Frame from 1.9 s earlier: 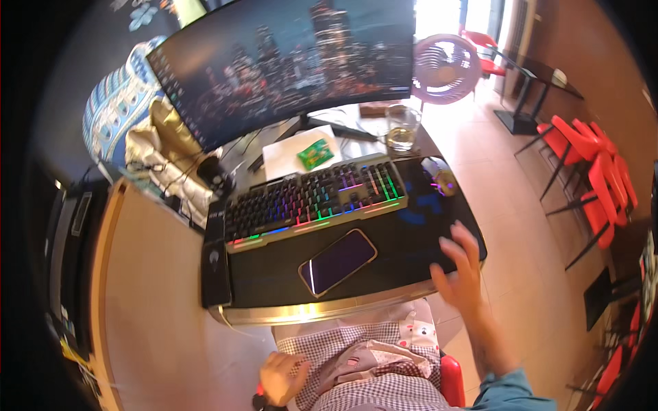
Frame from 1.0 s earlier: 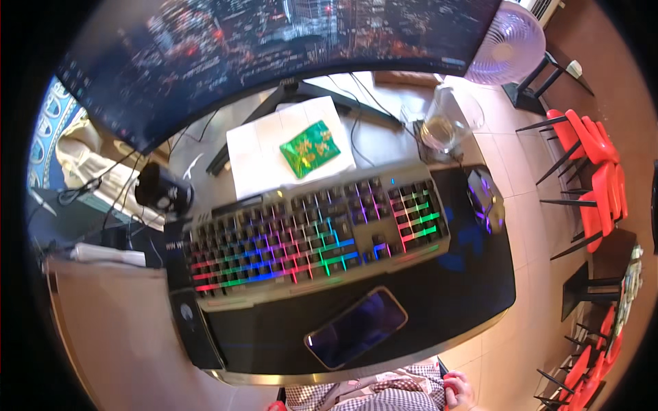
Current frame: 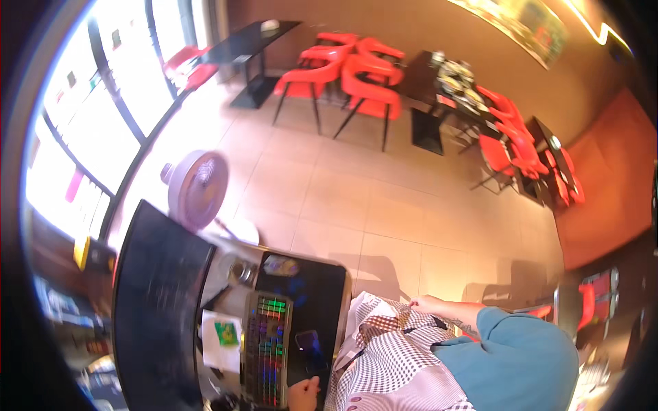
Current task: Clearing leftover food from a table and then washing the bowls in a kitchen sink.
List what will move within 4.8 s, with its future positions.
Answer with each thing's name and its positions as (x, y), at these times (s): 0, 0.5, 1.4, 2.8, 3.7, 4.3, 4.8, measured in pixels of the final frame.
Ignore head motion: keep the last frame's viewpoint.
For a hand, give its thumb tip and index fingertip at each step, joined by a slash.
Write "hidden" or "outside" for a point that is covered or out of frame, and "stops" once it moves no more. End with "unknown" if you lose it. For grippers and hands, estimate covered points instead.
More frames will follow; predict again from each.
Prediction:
crumpled white napkin: hidden (483, 106) (483, 106) (483, 106) (483, 106) (485, 127) (485, 96)
left hand: (319, 379)/(318, 379) (378, 248)/(378, 249) (393, 129)/(392, 133) (385, 91)/(385, 94) (401, 79)/(400, 81) (411, 58)/(410, 59) (432, 68)/(431, 69)
right hand: (410, 307)/(408, 304) (430, 259)/(428, 259) (459, 208)/(459, 210) (486, 120)/(486, 122) (484, 104)/(486, 108) (486, 130)/(487, 132) (488, 101)/(489, 103)

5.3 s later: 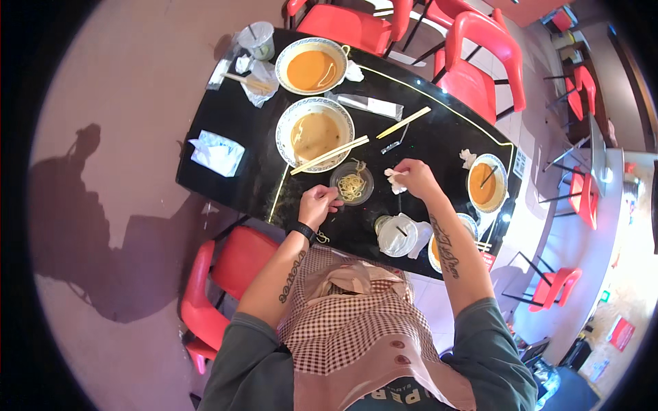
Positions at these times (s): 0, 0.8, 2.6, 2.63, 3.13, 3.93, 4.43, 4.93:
crumpled white napkin: (395, 181) (342, 198) (300, 244) (300, 248) (320, 223) (296, 256) (290, 277) (318, 237)
small clear plastic bowl with noodle scraps: (352, 184) (345, 210) (310, 250) (310, 250) (312, 248) (305, 251) (298, 268) (318, 240)
left hand: (335, 191)/(335, 192) (328, 216)/(332, 214) (309, 258)/(310, 260) (309, 258)/(310, 259) (310, 256)/(312, 257) (305, 259)/(306, 259) (296, 280)/(298, 282) (300, 253)/(300, 256)
right hand: (398, 177)/(399, 171) (356, 194)/(345, 188) (304, 230)/(301, 229) (304, 235)/(300, 234) (322, 212)/(320, 210) (301, 243)/(296, 244) (313, 271)/(304, 265) (483, 230)/(482, 225)

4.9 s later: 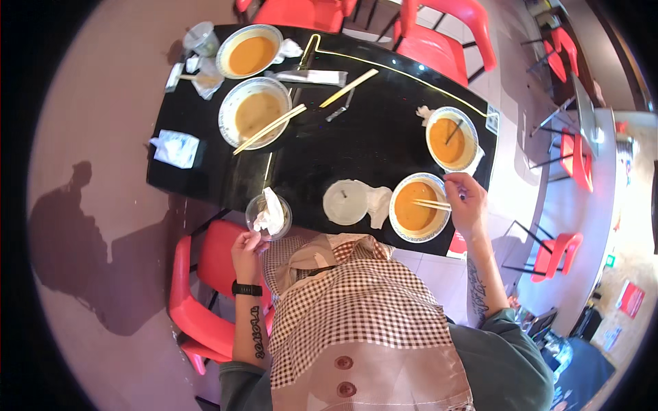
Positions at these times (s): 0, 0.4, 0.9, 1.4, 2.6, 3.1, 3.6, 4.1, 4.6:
crumpled white napkin: (269, 214) (285, 198) (238, 121) (249, 117) (235, 108) (235, 108) hidden hidden hidden
small clear plastic bowl with noodle scraps: (268, 217) (283, 200) (236, 123) (250, 117) (248, 114) (248, 114) hidden hidden hidden
pair of wooden chopsticks: (349, 88) (349, 88) (349, 88) (349, 88) (274, 113) (275, 106) (269, 99) (296, 95) (296, 95)
pair of wooden chopsticks: (198, 78) (198, 78) (198, 78) (198, 78) (203, 86) (201, 85) (230, 101) (256, 117) (250, 120)
flat white napkin: (208, 80) (208, 80) (208, 80) (208, 80) (215, 78) (199, 77) (227, 91) (266, 101) (266, 84)
clear chopstick wrapper with white insert: (311, 77) (311, 77) (311, 77) (311, 77) (311, 77) (311, 77) (311, 77) (311, 77) (296, 77)
left hand: (256, 233)/(257, 237) (264, 216)/(265, 216) (220, 140)/(222, 141) (231, 123)/(230, 121) (212, 92)/(210, 82) (199, 95)/(196, 91) (223, 113)/(221, 106) (260, 131)/(259, 119) (251, 94)/(251, 84)
right hand: (444, 184)/(443, 179) (347, 232)/(348, 186) (332, 217)/(345, 166) (365, 106)/(363, 89) (303, 105)/(308, 105) (311, 95)/(312, 96) (300, 93)/(305, 91) (353, 119)/(348, 112) (320, 88)/(320, 89)

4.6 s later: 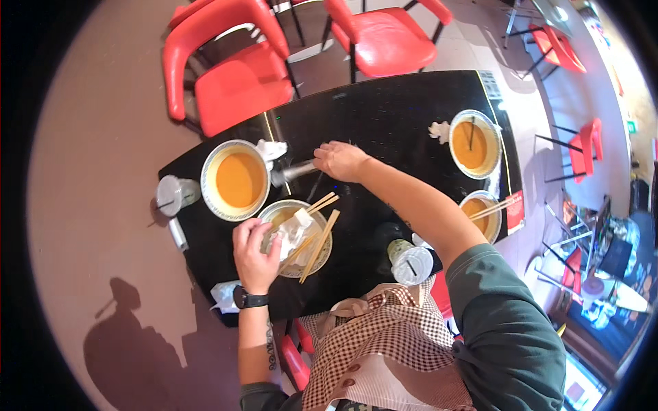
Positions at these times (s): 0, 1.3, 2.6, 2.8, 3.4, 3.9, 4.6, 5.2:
clear chopstick wrapper with white insert: (296, 171) hidden (265, 232) (268, 231) (316, 245) stops
large white napkin: (422, 241) (422, 241) (422, 241) (422, 241) (433, 234) (508, 208) (526, 150) (512, 140)
clear chopstick wrapper with white insert: (495, 160) (495, 160) (495, 160) (495, 160) (495, 160) (495, 160) (505, 150) (503, 127)
left hand: (279, 235)/(270, 225) (274, 263)/(271, 255) (284, 256)/(284, 252) (287, 246)/(288, 239) (284, 248)/(285, 235) (272, 260)/(265, 246) (267, 285)/(258, 277) (211, 264)/(205, 260)
right hand: (325, 166)/(326, 165) (424, 133)/(426, 132) (296, 239)/(290, 231) (297, 241)/(291, 230) (439, 259)/(438, 243) (504, 218)/(508, 208) (523, 155)/(521, 150) (501, 146)/(506, 146)

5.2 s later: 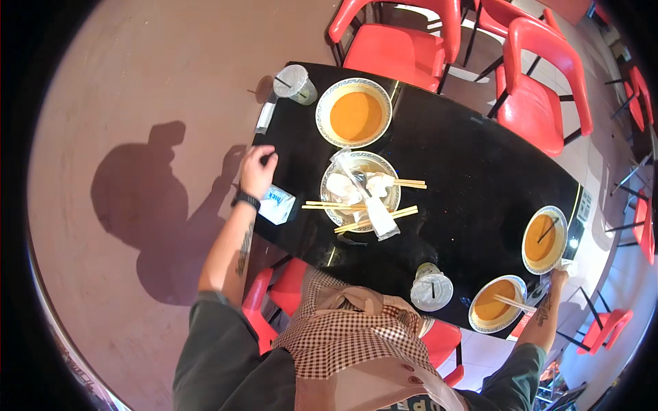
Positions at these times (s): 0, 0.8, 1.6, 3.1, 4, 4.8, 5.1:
pair of wooden chopsticks: (376, 220) (376, 220) (376, 220) (376, 220) (376, 220) (390, 220) (392, 223)
large white napkin: (566, 268) (567, 269) (553, 265) (463, 196) hidden hidden hidden
clear chopstick wrapper with white insert: (569, 252) (569, 251) (567, 266) (432, 186) (374, 169) (368, 160) (376, 161)
clear plastic wrapper: (544, 293) (544, 293) (539, 289) (448, 224) (402, 201) (404, 197) (413, 197)
clear chopstick wrapper with white insert: (265, 116) (258, 144) (375, 177) hidden hidden hidden hidden
left hand: (276, 157)/(273, 151) (253, 163)/(250, 163) (348, 196)/(350, 192) (348, 206)/(355, 195) (357, 206)/(353, 202) (342, 176)/(332, 158) (356, 189)/(354, 164)
right hand: (555, 267)/(558, 270) (559, 260)/(563, 267) (539, 268)/(555, 272) (469, 205)/(469, 188) (337, 258)/(341, 256) (362, 194)/(369, 197) (357, 220)/(367, 221)

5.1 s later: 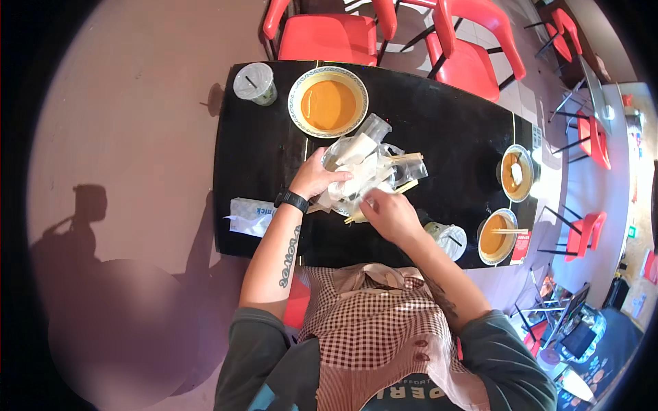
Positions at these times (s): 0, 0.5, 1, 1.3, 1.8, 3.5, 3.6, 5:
patterned bowl with pale broth: (357, 175) (359, 178) (351, 187) (336, 209) (336, 214) (336, 205) (336, 204) (314, 229)
pair of wooden chopsticks: (389, 198) (383, 200) (376, 207) (367, 219) (404, 201) (370, 180) (370, 179) (344, 194)
pair of wooden chopsticks: (403, 158) (399, 159) (390, 152) (362, 160) (361, 165) (359, 144) (359, 144) (327, 175)
pair of wooden chopsticks: hidden hidden (330, 213) (317, 247) (323, 259) (372, 256) (384, 251) (339, 179)
clear chopstick wrapper with white insert: hidden (387, 197) (379, 199) (360, 214) (365, 222) (366, 201) (366, 201) (335, 233)
clear chopstick wrapper with white insert: (361, 145) (352, 144) (333, 151) (303, 179) (304, 193) (301, 181) (301, 180) (273, 206)
clear plastic wrapper: (405, 169) (396, 170) (386, 175) (337, 198) (340, 207) (336, 198) (335, 198) (308, 230)
left hand: (349, 177)/(333, 154) (355, 180)/(322, 143) (337, 185)/(332, 161) (315, 214)/(313, 191) (318, 225)/(311, 201) (320, 211)/(317, 191) (319, 211)/(316, 192) (292, 236)/(285, 214)
right hand: (366, 205)/(373, 204) (388, 221)/(385, 220) (386, 203)/(375, 189) (394, 207)/(370, 201) (445, 168)/(439, 171) (377, 279)/(377, 273) (389, 270)/(390, 264) (445, 254)/(465, 220)

